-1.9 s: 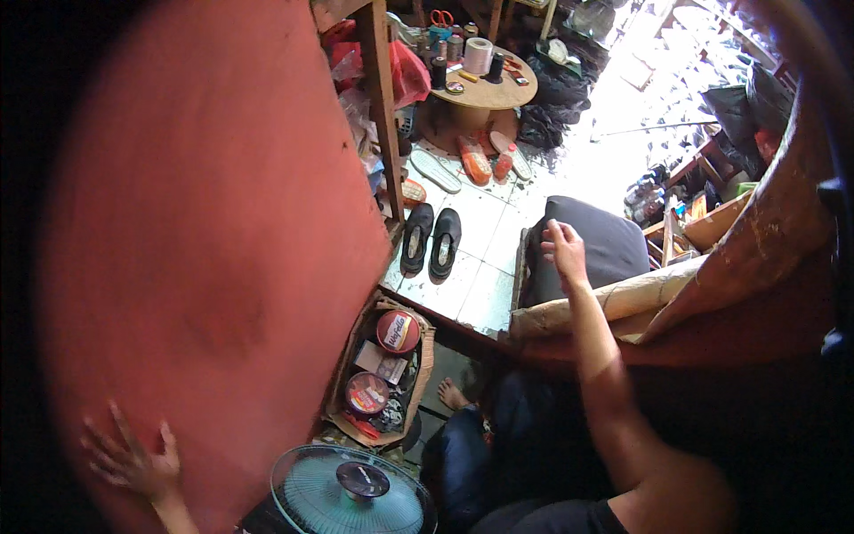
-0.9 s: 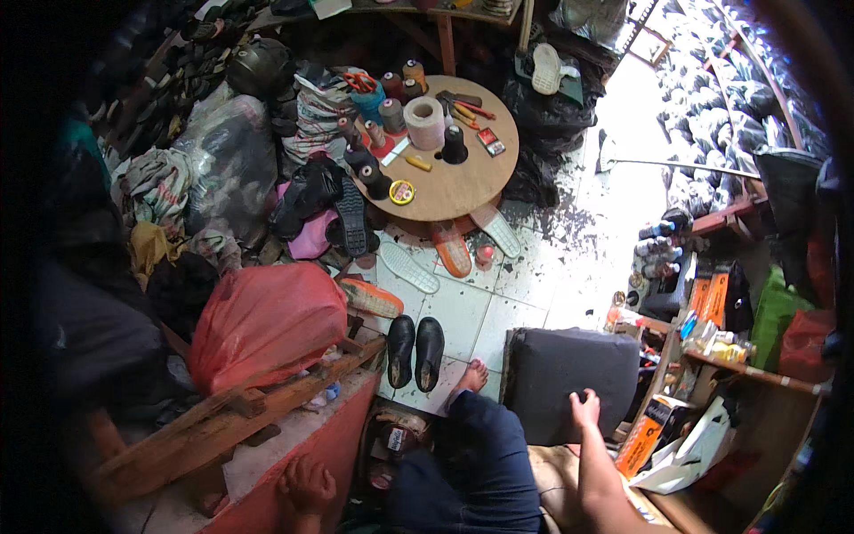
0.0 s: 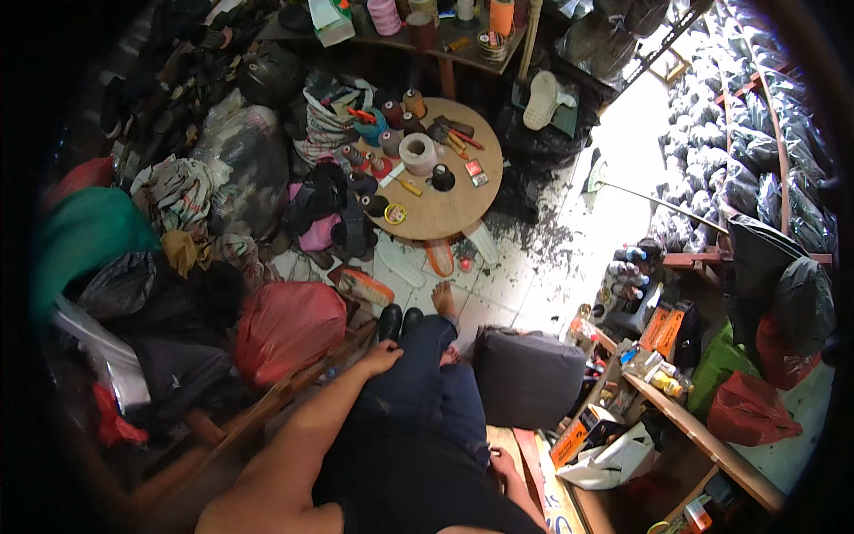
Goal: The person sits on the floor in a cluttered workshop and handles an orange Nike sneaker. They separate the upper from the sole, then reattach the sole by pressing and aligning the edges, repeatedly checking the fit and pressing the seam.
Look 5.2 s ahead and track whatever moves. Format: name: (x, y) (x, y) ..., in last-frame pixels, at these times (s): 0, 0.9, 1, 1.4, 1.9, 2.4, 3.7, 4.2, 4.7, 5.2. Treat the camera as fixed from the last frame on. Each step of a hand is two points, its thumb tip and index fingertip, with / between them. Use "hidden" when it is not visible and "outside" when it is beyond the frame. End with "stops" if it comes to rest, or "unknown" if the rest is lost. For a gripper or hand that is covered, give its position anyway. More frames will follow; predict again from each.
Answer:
left hand: (402, 351)/(396, 345) (413, 313)/(409, 320) (413, 310)/(411, 320) (450, 312)/(440, 322) (456, 345)/(452, 354) (444, 354)/(440, 351) (453, 380)/(447, 388) (470, 299)/(462, 303) (484, 295)/(477, 297) (469, 253)/(462, 250)
right hand: (482, 450)/(492, 450) (554, 373)/(551, 370) (566, 357)/(563, 355) (604, 272)/(594, 283) (572, 275)/(571, 278) (621, 291)/(613, 284) (579, 317)/(582, 325) (519, 242)/(519, 247) (507, 228)/(511, 227) (529, 211)/(531, 198)

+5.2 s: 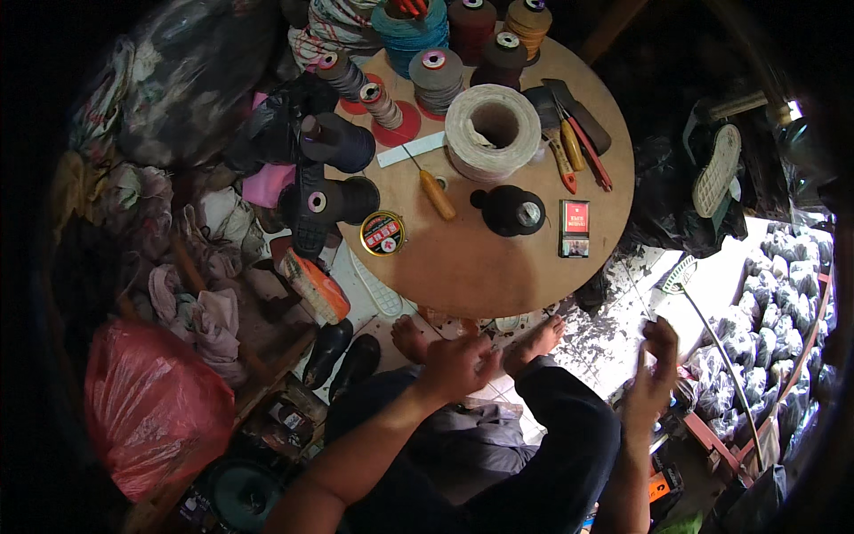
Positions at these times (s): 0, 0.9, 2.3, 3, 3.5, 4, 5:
red cigarette pack: (575, 227) (581, 232) (569, 390) (566, 447) (566, 447) (566, 447) hidden
left hand: (486, 357)/(478, 346) (469, 313)/(464, 284) (359, 394)/(349, 386) (349, 381)/(337, 373) (352, 386)/(342, 378) (362, 400)/(356, 395) outside
right hand: (623, 356)/(637, 333) (563, 257)/(589, 242) (569, 399)/(574, 392) (616, 507)/(628, 506) (602, 495)/(615, 500) (609, 502)/(615, 504) unknown

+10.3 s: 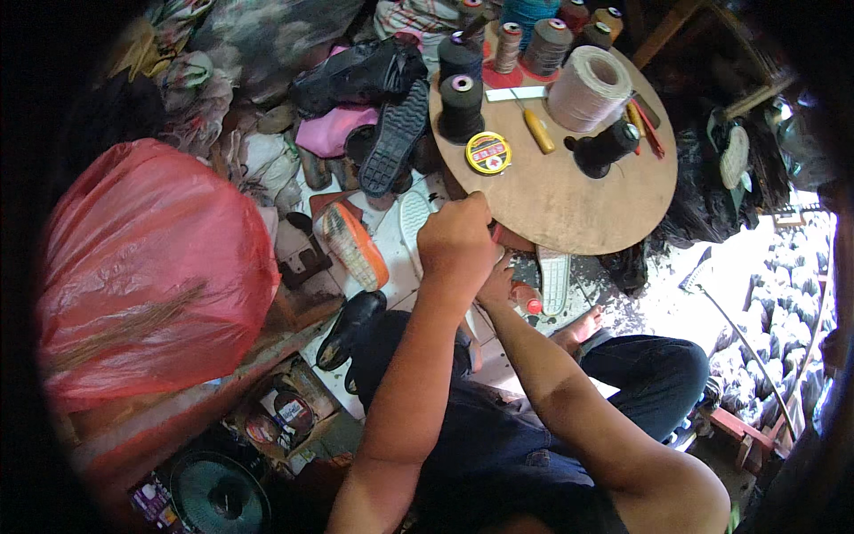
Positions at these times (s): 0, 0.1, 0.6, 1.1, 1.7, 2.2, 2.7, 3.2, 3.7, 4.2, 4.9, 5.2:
orange sneaker: (499, 243) (493, 247) (481, 245) (508, 306) (608, 403) (651, 452) (665, 334) (681, 323) (668, 361) (695, 443) (674, 473) (676, 486)
white rubber sole: (414, 224) (414, 224) (414, 224) (414, 224) (414, 224) (414, 224) (414, 224) (407, 242) (428, 264) (496, 325) (496, 379) (520, 419)
left hand: (476, 227)/(481, 216) (473, 227)/(479, 216) (456, 220)/(464, 205) (442, 213)/(435, 196) (598, 445)/(579, 325) (641, 468)/(667, 370) (415, 253)/(419, 251) (410, 271)/(400, 267) (429, 279)/(425, 279) (490, 404)/(512, 323) (424, 516)/(526, 390) outside/(545, 419)
right hand: (472, 271)/(512, 254) (469, 265)/(504, 261) (459, 266)/(497, 259) (504, 363)/(542, 303) (559, 439)/(585, 429) (595, 463)/(690, 360) (674, 371)/(685, 260) (692, 360)/(678, 276) (678, 380)/(670, 266) (731, 456)/(740, 334) (663, 489)/(718, 382) (628, 491)/(734, 416)

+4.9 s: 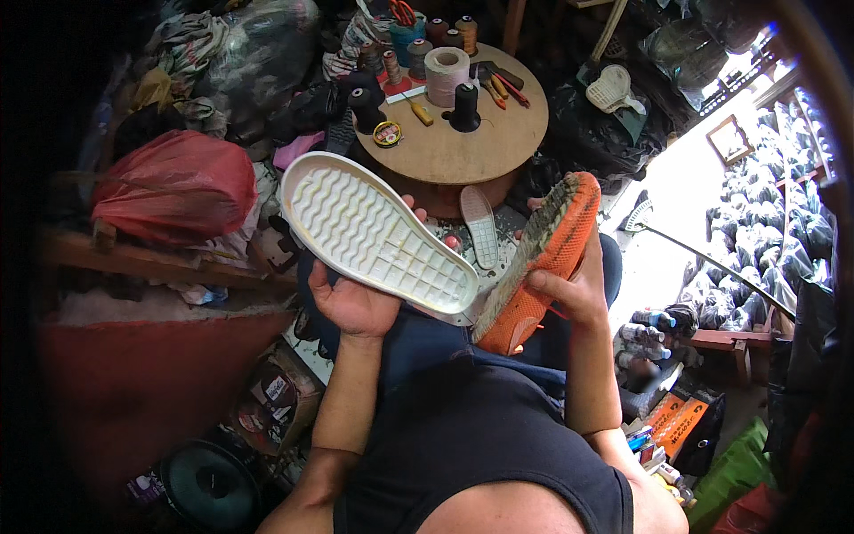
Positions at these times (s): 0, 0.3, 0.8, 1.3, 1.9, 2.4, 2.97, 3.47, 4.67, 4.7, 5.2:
orange sneaker: (539, 264) (531, 259) (482, 274) (455, 289) (575, 280) (541, 285) (510, 314) (468, 308) (457, 303) stops
white rubber sole: (379, 234) (371, 271) (346, 295) (362, 294) (381, 270) (371, 277) (379, 285) (388, 283) (391, 260) (390, 260) (388, 266)
left hand: (302, 260)/(366, 193) (334, 291)/(372, 198) (366, 306)/(410, 201) (389, 325)/(434, 219) (325, 279)/(381, 201) (360, 299)/(402, 208) (383, 317)/(424, 218) (381, 317)/(438, 228) (396, 312)/(439, 229) stops
right hand: (530, 277)/(559, 192) (498, 292)/(561, 188) (476, 319)/(499, 207) (458, 335)/(464, 216) (616, 314)/(604, 179) (506, 337)/(579, 211) (472, 373)/(546, 248) (451, 344)/(473, 243) (461, 347)/(456, 230) stops

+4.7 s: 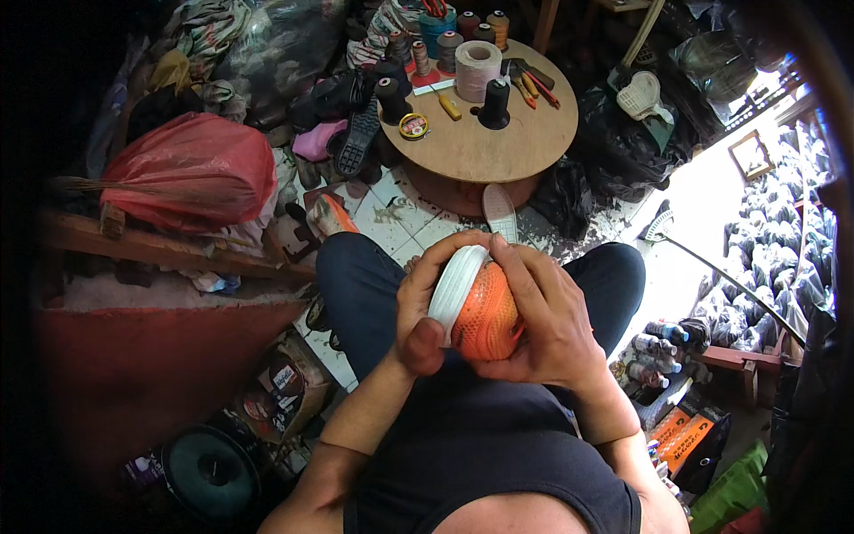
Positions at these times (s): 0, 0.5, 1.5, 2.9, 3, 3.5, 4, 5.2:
orange sneaker: (487, 312) (486, 313) (486, 311) (480, 307) (478, 304) (466, 283) (450, 281) (455, 293)
white rubber sole: (455, 287) (455, 289) (455, 289) (447, 288) (444, 285) (404, 266) (390, 258) (427, 221)
left hand: (430, 324)/(472, 233) (428, 326)/(475, 237) (432, 327)/(473, 237) (473, 335)/(464, 239) (469, 329)/(463, 237) (435, 305)/(433, 224) (413, 287)/(405, 218) (401, 253)/(391, 211)
right hand: (485, 356)/(495, 236) (483, 355)/(494, 237) (485, 354)/(495, 234) (484, 353)/(490, 239) (481, 350)/(488, 237) (447, 325)/(448, 213) (428, 320)/(428, 227) (495, 262)/(521, 256)

